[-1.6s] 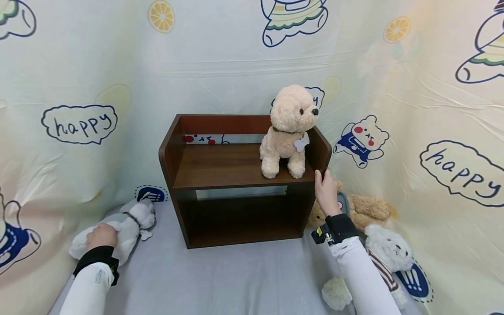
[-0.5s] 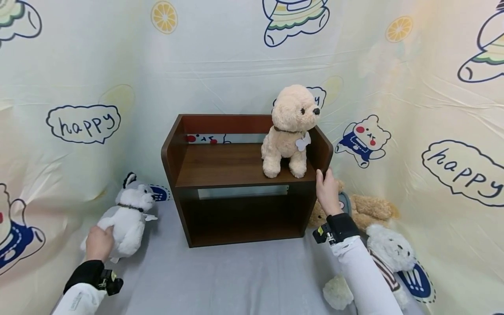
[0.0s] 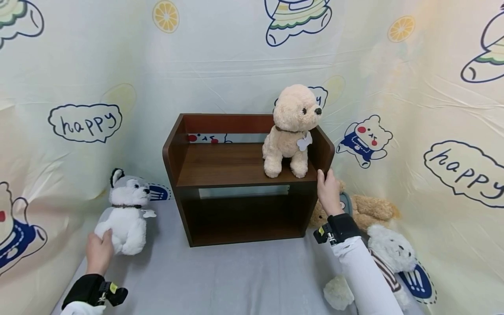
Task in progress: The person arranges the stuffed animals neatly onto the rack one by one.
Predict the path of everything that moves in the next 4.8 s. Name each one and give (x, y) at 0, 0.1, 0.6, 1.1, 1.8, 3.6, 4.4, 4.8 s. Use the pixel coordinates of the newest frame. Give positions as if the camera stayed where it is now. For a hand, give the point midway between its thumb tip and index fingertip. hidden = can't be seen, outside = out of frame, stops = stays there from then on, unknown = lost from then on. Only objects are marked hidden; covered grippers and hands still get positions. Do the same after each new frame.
grey and white plush husky: (126, 214) (126, 214) (124, 215) (118, 215) (112, 217) (147, 213) (173, 193) (184, 179)
left hand: (92, 233) (92, 234) (92, 237) (87, 239) (85, 238) (118, 231) (145, 207) (156, 194)

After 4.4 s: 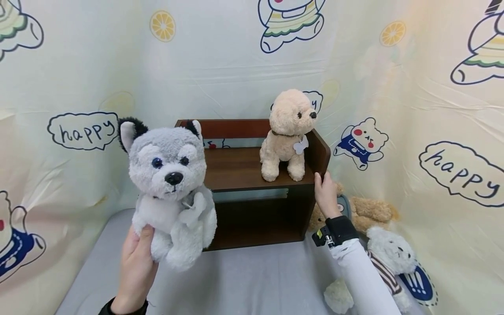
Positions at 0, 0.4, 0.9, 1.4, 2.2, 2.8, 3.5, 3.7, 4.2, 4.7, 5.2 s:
grey and white plush husky: (171, 198) (181, 184) (187, 167) (194, 156) (199, 148) (206, 147) (211, 144) (212, 143) stops
left hand: (142, 212) (154, 198) (162, 184) (171, 171) (176, 164) (183, 164) (189, 161) stops

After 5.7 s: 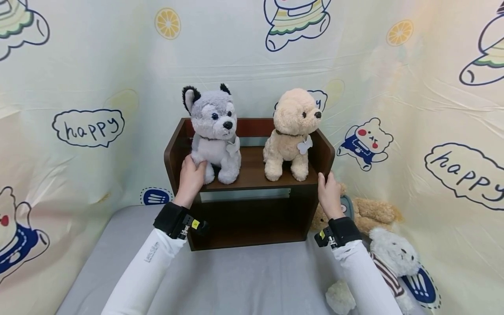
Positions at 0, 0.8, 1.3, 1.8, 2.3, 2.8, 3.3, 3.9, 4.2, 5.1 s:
left hand: (191, 157) (192, 170) (198, 186) (202, 199) (198, 212) (186, 221) (174, 222) (170, 221) (168, 214) (165, 192)

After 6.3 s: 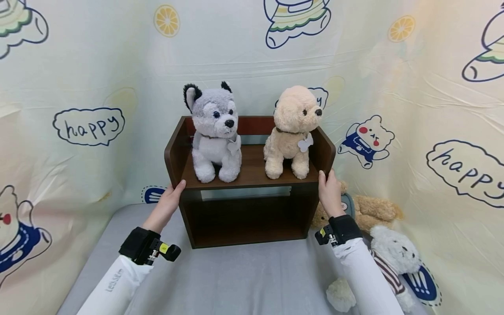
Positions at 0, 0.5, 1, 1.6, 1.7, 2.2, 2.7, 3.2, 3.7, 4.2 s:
right hand: (315, 172) (315, 172) (315, 171) (315, 172) (315, 172) (314, 172) (315, 174) (311, 178) (313, 187) (320, 201)

